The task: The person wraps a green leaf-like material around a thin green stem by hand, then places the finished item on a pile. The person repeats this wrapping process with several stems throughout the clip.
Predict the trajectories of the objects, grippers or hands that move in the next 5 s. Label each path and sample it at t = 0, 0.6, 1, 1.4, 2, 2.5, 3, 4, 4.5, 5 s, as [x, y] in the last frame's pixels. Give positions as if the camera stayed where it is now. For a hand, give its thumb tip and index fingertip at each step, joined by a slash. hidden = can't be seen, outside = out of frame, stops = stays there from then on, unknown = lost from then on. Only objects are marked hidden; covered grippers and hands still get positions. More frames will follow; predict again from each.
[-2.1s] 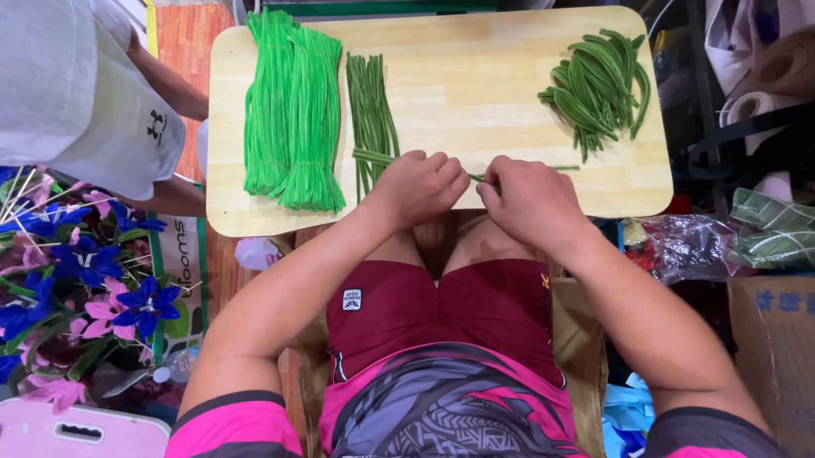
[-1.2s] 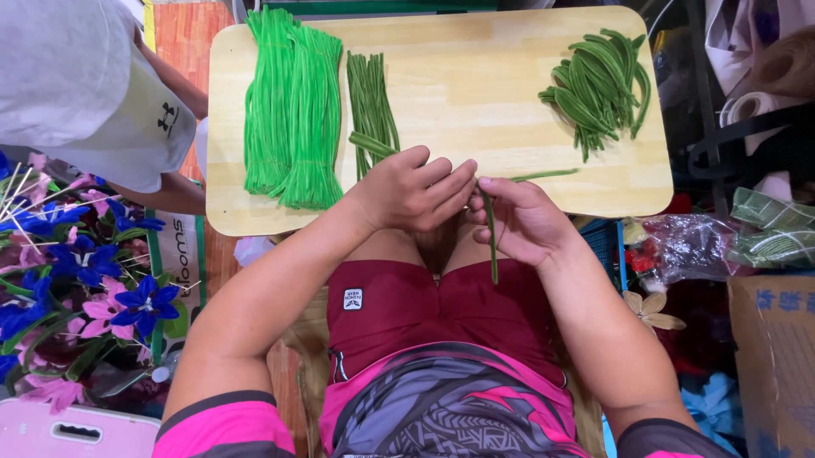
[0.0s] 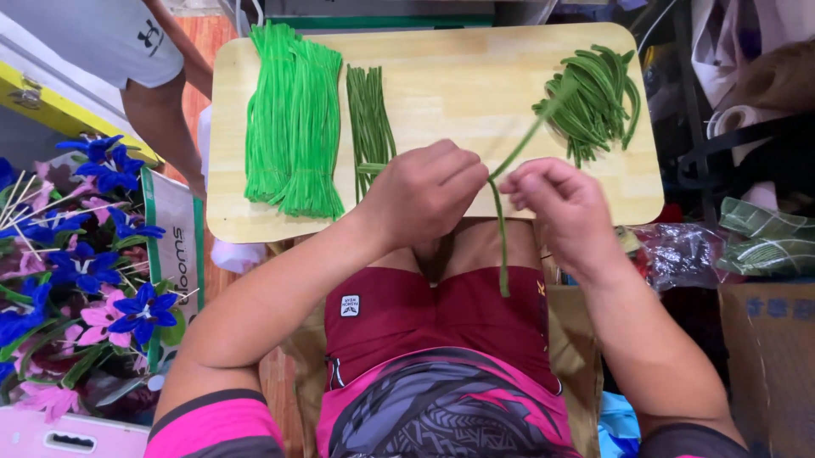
dark green pipe cleaner leaf: [488, 178] [493, 211] [490, 195] [497, 195] [474, 218] [485, 222] [480, 213] [467, 202] [468, 220] [465, 213]
left hand: [478, 175]/[484, 176] [491, 208]/[494, 216] [481, 197]/[486, 189] [491, 198]/[497, 198] [473, 212]/[478, 210] [471, 178]/[471, 170] [472, 184]/[469, 171] [450, 169]/[453, 169] [451, 197]/[454, 186] [432, 185]/[433, 186]
right hand: [520, 179]/[511, 182] [506, 202]/[500, 209] [494, 193]/[493, 192] [503, 185]/[502, 188] [487, 193]/[483, 195] [480, 194]/[480, 188] [481, 193]/[478, 193] [474, 206]/[468, 197] [473, 223]/[467, 231] [485, 226]/[477, 223]

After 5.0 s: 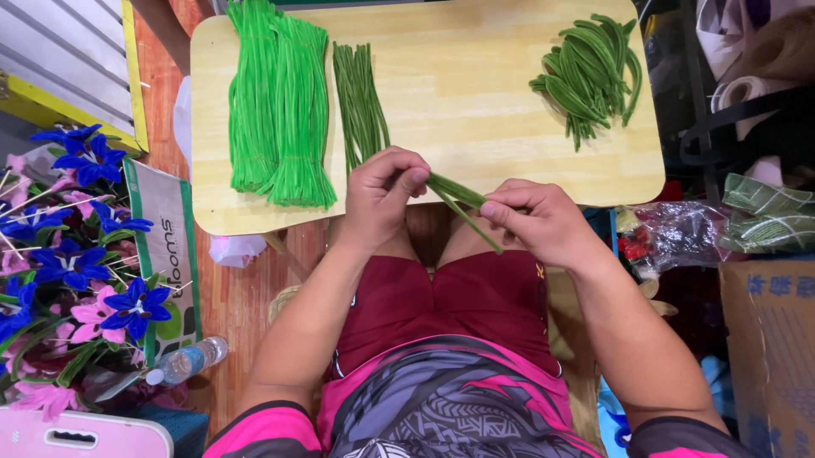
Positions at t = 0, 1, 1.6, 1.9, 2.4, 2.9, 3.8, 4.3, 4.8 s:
dark green pipe cleaner leaf: [461, 196] [438, 155] [432, 133] [430, 135] [450, 136] [467, 180] [473, 189] [453, 159] [438, 172]
left hand: [426, 168]/[427, 169] [410, 145]/[362, 104] [452, 219]/[480, 147] [453, 216]/[479, 139] [469, 187]/[448, 122] [461, 177]/[457, 190] [469, 195]/[452, 202] [451, 159]/[438, 165] [463, 165]/[467, 170]
right hand: [483, 209]/[474, 207] [483, 181]/[481, 204] [480, 171]/[474, 159] [477, 164]/[487, 151] [504, 140]/[504, 137] [465, 179]/[469, 177] [482, 177]/[478, 178] [458, 176]/[458, 178] [476, 164]/[471, 162]

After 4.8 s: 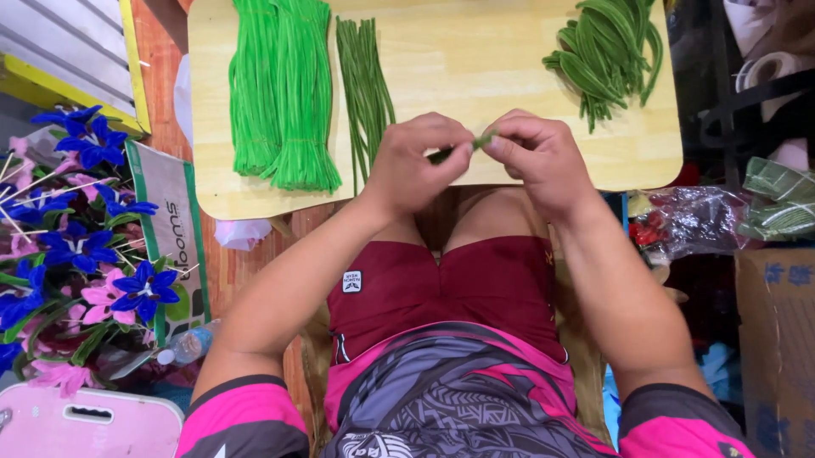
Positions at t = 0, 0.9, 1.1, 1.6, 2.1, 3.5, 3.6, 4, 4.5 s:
dark green pipe cleaner leaf: [446, 153] [452, 156] [451, 154] [443, 158] [452, 167] [435, 109] [435, 112] [533, 69] hidden
left hand: [473, 144]/[477, 150] [467, 152]/[459, 160] [466, 150]/[462, 155] [459, 155]/[455, 162] [464, 165]/[453, 170] [449, 107]/[444, 96] [438, 98]/[432, 87] [358, 78]/[350, 70] [365, 97]/[367, 93]
right hand: [486, 143]/[481, 141] [474, 143]/[473, 144] [473, 149]/[470, 145] [471, 159]/[467, 151] [476, 160]/[460, 155] [472, 148]/[466, 169] [472, 153]/[466, 172] [565, 115]/[553, 122] [564, 102]/[584, 79]

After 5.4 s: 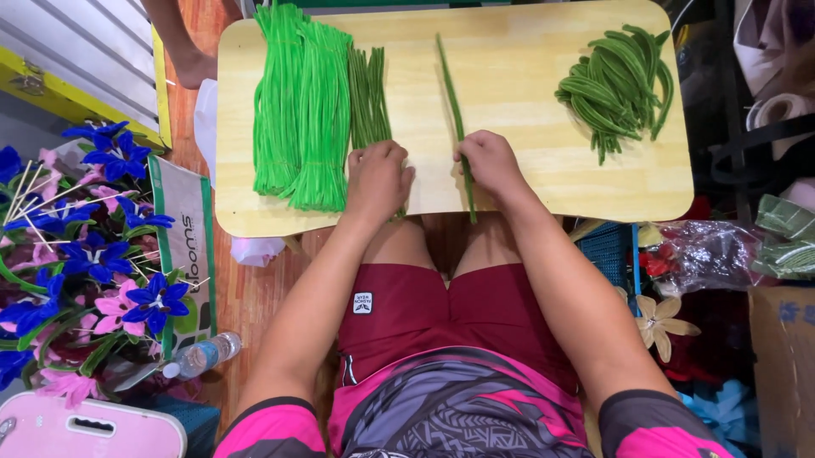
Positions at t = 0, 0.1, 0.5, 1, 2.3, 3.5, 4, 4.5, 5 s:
dark green pipe cleaner: [458, 127] [458, 128] [476, 154] [457, 170] [462, 184] [466, 183] [456, 184] [453, 174] [455, 170]
dark green pipe cleaner: [457, 125] [457, 124] [435, 148] [459, 105] stops
left hand: [412, 171]/[406, 158] [431, 153]/[426, 138] [435, 133]/[434, 128] [417, 93]/[400, 99] [462, 129]/[475, 123] [462, 155]/[464, 128] [434, 134]/[447, 116] [447, 139]/[457, 125] [445, 137]/[455, 125]
right hand: [460, 148]/[456, 157] [462, 151]/[458, 158] [476, 165]/[474, 167] [467, 186]/[458, 179] [463, 200]/[460, 222] [469, 196]/[465, 218] [463, 201]/[465, 225] [454, 188]/[466, 193] [470, 183]/[467, 197]

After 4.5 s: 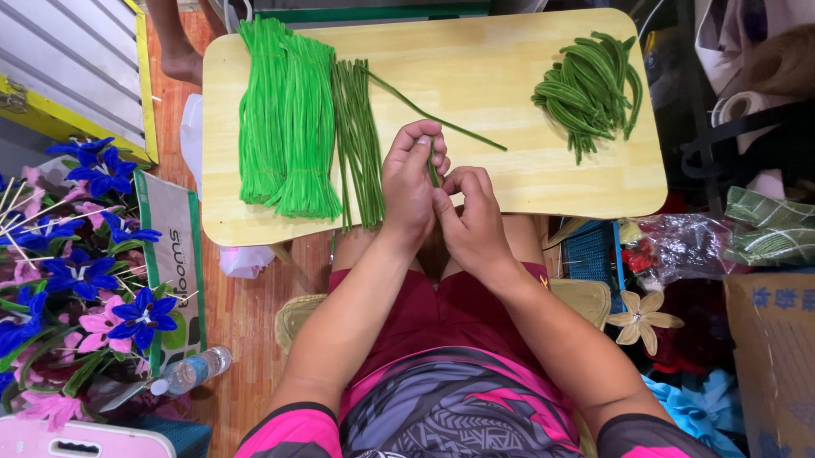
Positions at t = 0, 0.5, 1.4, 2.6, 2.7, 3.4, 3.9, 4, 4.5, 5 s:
dark green pipe cleaner: [434, 176] [437, 172] [476, 164] [519, 194] [527, 193] [581, 206] [583, 184] [581, 188] [544, 164] [411, 115]
left hand: [428, 141]/[437, 128] [425, 140]/[435, 129] [459, 133]/[490, 144] [482, 111]/[477, 152] [491, 107]/[484, 149] [548, 102]/[541, 144] [538, 94]/[535, 101] [600, 159]/[619, 132] [526, 171]/[535, 166] [419, 117]/[417, 108]
right hand: [437, 189]/[448, 194] [451, 184]/[450, 198] [486, 171]/[476, 179] [531, 207]/[518, 192] [537, 207]/[525, 191] [597, 233]/[583, 210] [619, 223]/[625, 226] [616, 221]/[618, 219] [548, 169]/[550, 158] [467, 84]/[470, 74]

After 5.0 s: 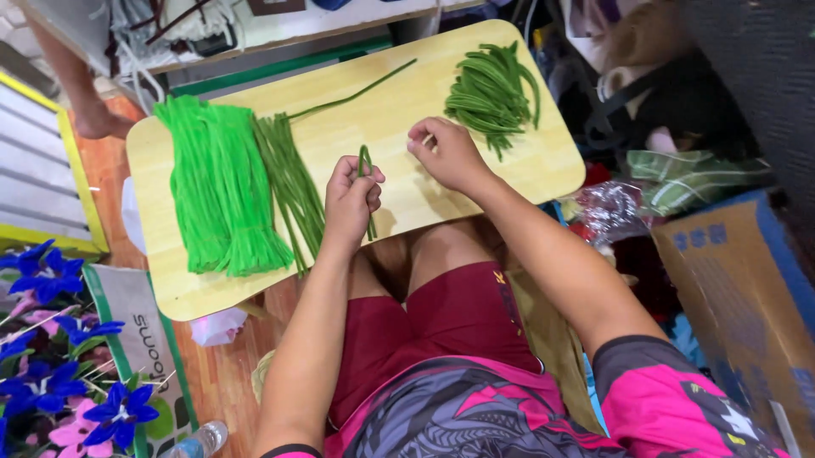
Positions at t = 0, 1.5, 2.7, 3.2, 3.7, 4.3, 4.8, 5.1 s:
dark green pipe cleaner: [365, 178] [400, 165] [420, 179] [401, 220] hidden hidden hidden hidden
dark green pipe cleaner: [352, 97] [418, 211] [433, 198] [410, 202] [406, 181] [459, 236] [463, 236] [464, 215]
left hand: [373, 179]/[370, 172] [404, 171]/[412, 165] [415, 180]/[429, 183] [401, 181]/[410, 180] [346, 158]/[356, 166] [447, 192]/[445, 204] [455, 201]/[455, 207] [454, 204]/[459, 212]
right hand: [410, 144]/[411, 135] [440, 215]/[435, 209] [445, 202]/[441, 199] [418, 205]/[421, 193] [487, 166]/[485, 160] [449, 151]/[443, 131] [446, 154]/[436, 150] [515, 131]/[494, 123]

